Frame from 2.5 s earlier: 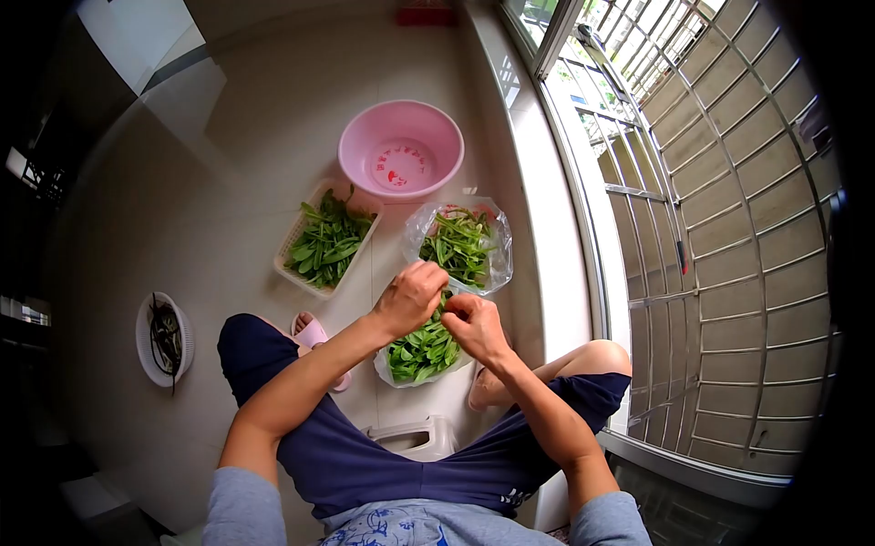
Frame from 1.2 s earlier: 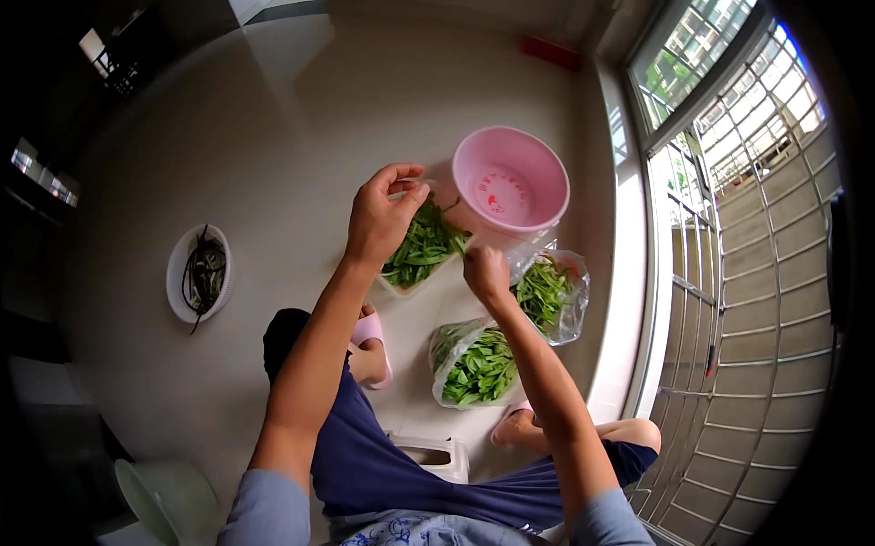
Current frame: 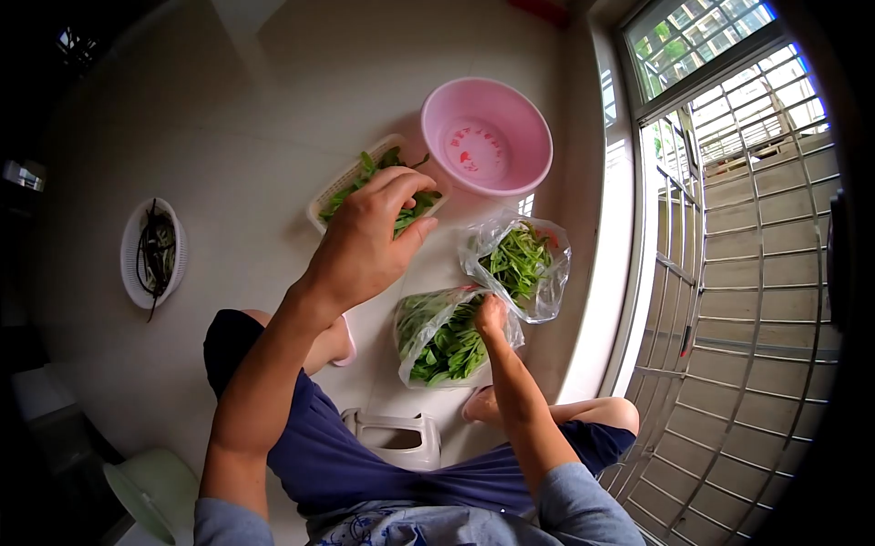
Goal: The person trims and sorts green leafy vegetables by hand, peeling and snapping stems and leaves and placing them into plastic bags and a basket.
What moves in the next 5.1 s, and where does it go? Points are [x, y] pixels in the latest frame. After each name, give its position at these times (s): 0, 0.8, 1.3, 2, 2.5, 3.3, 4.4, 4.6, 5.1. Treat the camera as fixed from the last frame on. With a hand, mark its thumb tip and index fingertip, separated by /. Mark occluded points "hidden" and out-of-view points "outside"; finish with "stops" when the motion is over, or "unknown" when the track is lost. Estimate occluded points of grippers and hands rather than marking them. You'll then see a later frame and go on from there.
left hand: [431, 221]/[430, 190] [511, 359]/[529, 322] [521, 351]/[519, 342] [519, 355]/[513, 349] [523, 357]/[520, 353] [521, 355]/[516, 347] [540, 347]/[537, 354] [540, 345]/[539, 351] [532, 345]/[532, 346]
right hand: [486, 301]/[484, 297] [545, 356]/[543, 349] [551, 345]/[545, 330] [525, 370]/[521, 372] [528, 369]/[522, 371] [520, 353]/[515, 355] [583, 296]/[577, 291] [585, 299]/[577, 288] [555, 320]/[537, 313]

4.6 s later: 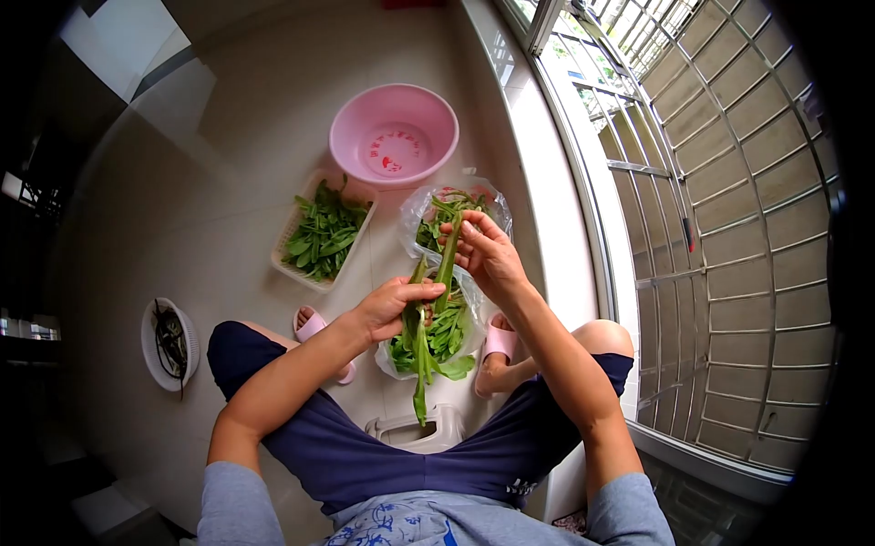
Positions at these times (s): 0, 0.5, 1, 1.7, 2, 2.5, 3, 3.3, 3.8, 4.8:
long-leaved green vegetable stalk: [422, 317] [415, 316] [409, 305] [385, 294] [383, 299] [383, 296] [391, 296] [408, 294] [410, 304] [419, 289]
left hand: [440, 285]/[448, 292] [433, 288]/[436, 289] [431, 317]/[423, 325] [412, 272]/[412, 271] [406, 264]/[406, 266] [387, 254]/[386, 256] [392, 258]/[394, 258] [398, 263]/[398, 260] [407, 279]/[403, 277] [404, 261]/[405, 259]
right hand: [468, 224]/[457, 218] [445, 255]/[430, 257] [431, 274]/[423, 284] [421, 287]/[419, 303] [421, 268]/[414, 281] [392, 303]/[402, 299] [399, 308]/[410, 298] [417, 285]/[417, 292] [406, 300]/[417, 303] [420, 273]/[410, 278]

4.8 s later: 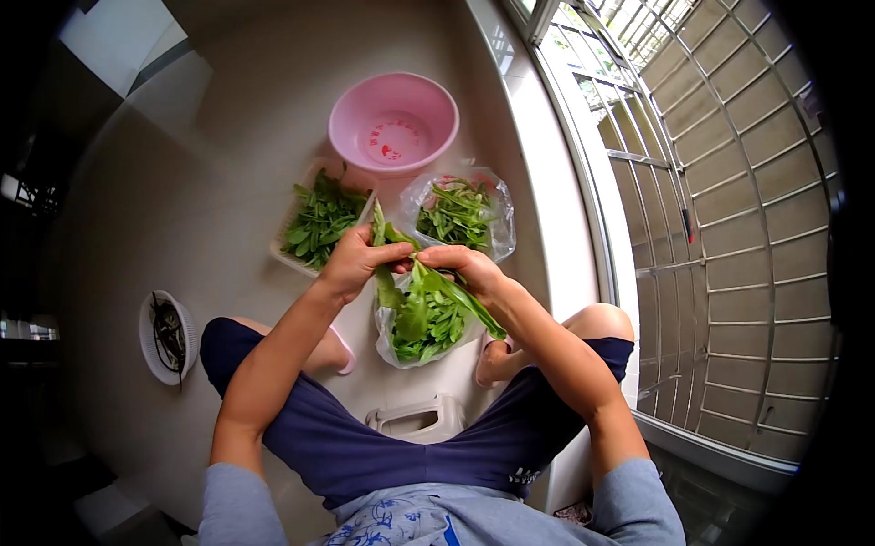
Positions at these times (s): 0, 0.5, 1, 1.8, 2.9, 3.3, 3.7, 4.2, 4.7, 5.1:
long-leaved green vegetable stalk: [422, 273] [416, 265] [420, 270] [421, 277] [554, 218] [553, 215] [522, 233] [540, 223] [522, 235] [531, 222]
left hand: [407, 245]/[408, 243] [400, 239]/[400, 237] [405, 245]/[404, 243] [404, 236]/[401, 237] [476, 199]/[476, 201] [511, 216]/[514, 218] [488, 232]/[488, 230] [477, 198]/[471, 185] [500, 221]/[501, 213] [502, 241]/[499, 237]
right hand: [424, 256]/[414, 261] [429, 253]/[432, 266] [422, 262]/[421, 274] [426, 264]/[416, 270] [557, 203]/[553, 208] [557, 199]/[551, 204] [533, 211]/[524, 207] [548, 200]/[540, 195] [528, 211]/[521, 209] [547, 199]/[540, 196]

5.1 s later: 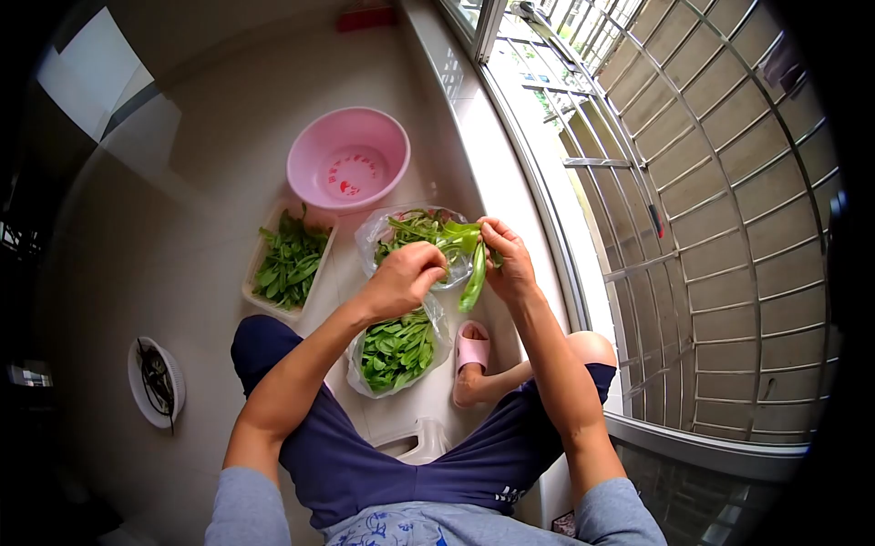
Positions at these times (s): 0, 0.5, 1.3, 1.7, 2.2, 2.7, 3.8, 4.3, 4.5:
clear plastic bag of vegetable trimmings: [414, 236] [414, 236] [414, 236] [414, 236] [414, 236] [414, 236] [414, 236] [387, 242] [376, 239]
long-leaved green vegetable stalk: [472, 248] [482, 240] [467, 243] [455, 248] [491, 227] [358, 272] hidden hidden hidden
left hand: [441, 272]/[438, 268] [418, 235]/[411, 236] [451, 289]/[459, 295] [440, 277]/[443, 284] [410, 228]/[401, 220] [239, 211]/[236, 201] [265, 257]/[260, 235] [278, 262]/[274, 237] [277, 263]/[273, 241]
right hand: [485, 224]/[479, 221] [498, 221]/[491, 216] [489, 220]/[482, 218] [477, 228]/[471, 224] [517, 212]/[510, 208] [365, 257]/[362, 258] [464, 257]/[472, 264] [482, 259]/[486, 258] [443, 236]/[442, 226]

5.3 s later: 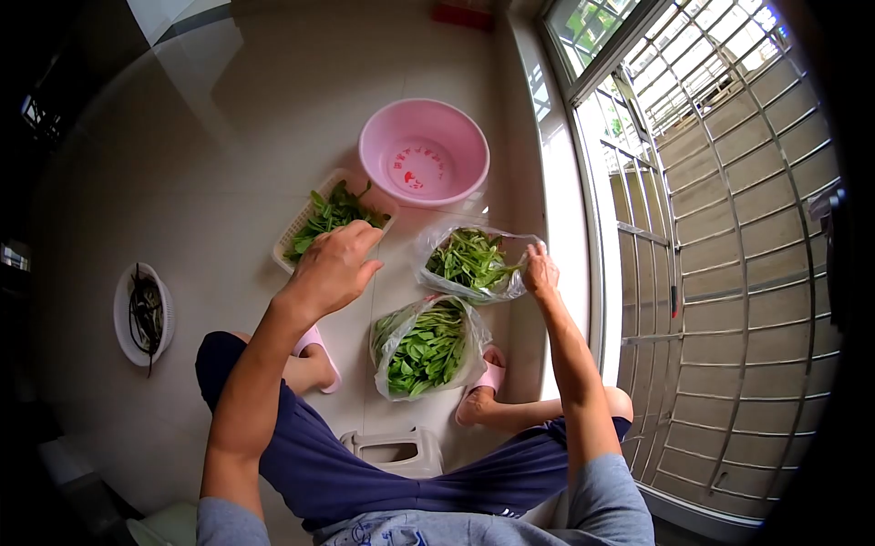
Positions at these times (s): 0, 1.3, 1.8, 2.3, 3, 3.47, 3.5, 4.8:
left hand: [377, 263]/[378, 235] [338, 300]/[340, 275] [385, 336]/[388, 312] [456, 371]/[466, 361] [420, 339]/[421, 333] [434, 358]/[435, 352] [434, 358]/[435, 351] [445, 353]/[445, 351]
right hand: [532, 266]/[529, 251] [445, 329]/[447, 330] [469, 368]/[470, 361] [483, 377]/[481, 368] [484, 373]/[478, 364] [456, 390]/[451, 389] [456, 387]/[451, 387] [457, 366]/[454, 366]

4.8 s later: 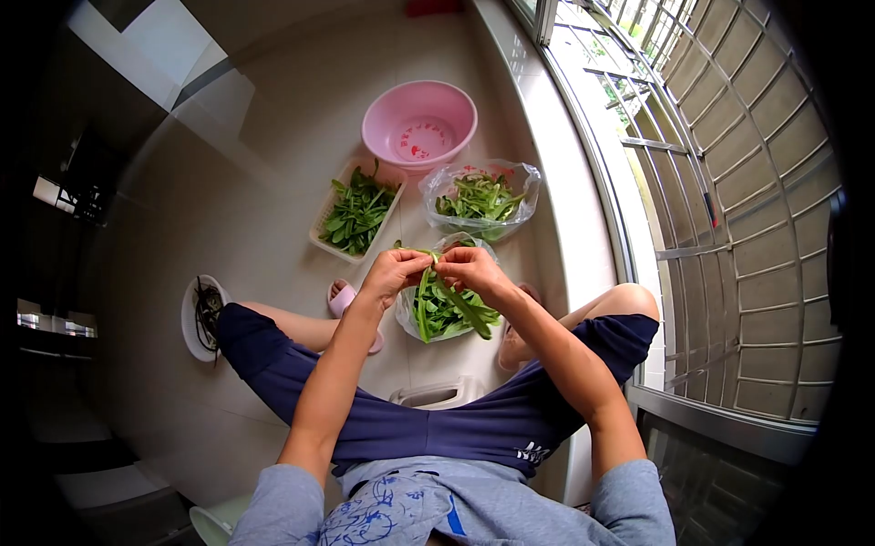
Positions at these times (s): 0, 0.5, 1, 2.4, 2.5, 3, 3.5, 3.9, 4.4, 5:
broad-leaved green vegetable stalk: [442, 283] [455, 278] [459, 266] [509, 251] [540, 234] [548, 218] [473, 282] [477, 298] [445, 316] [462, 294]
left hand: [427, 258]/[431, 258] [437, 260]/[438, 258] [448, 247]/[450, 243] [434, 201]/[439, 197] [455, 187]/[460, 185] [435, 183]/[442, 187] [435, 264]/[439, 270] [422, 272]/[423, 271] [413, 269]/[410, 269] [395, 288]/[397, 281]
right hand: [439, 267]/[440, 271] [446, 268]/[446, 276] [463, 243]/[460, 243] [517, 210]/[512, 213] [556, 189]/[549, 188] [566, 179]/[559, 178] [455, 249]/[454, 256] [450, 261]/[445, 264] [432, 287]/[434, 290] [461, 250]/[458, 254]

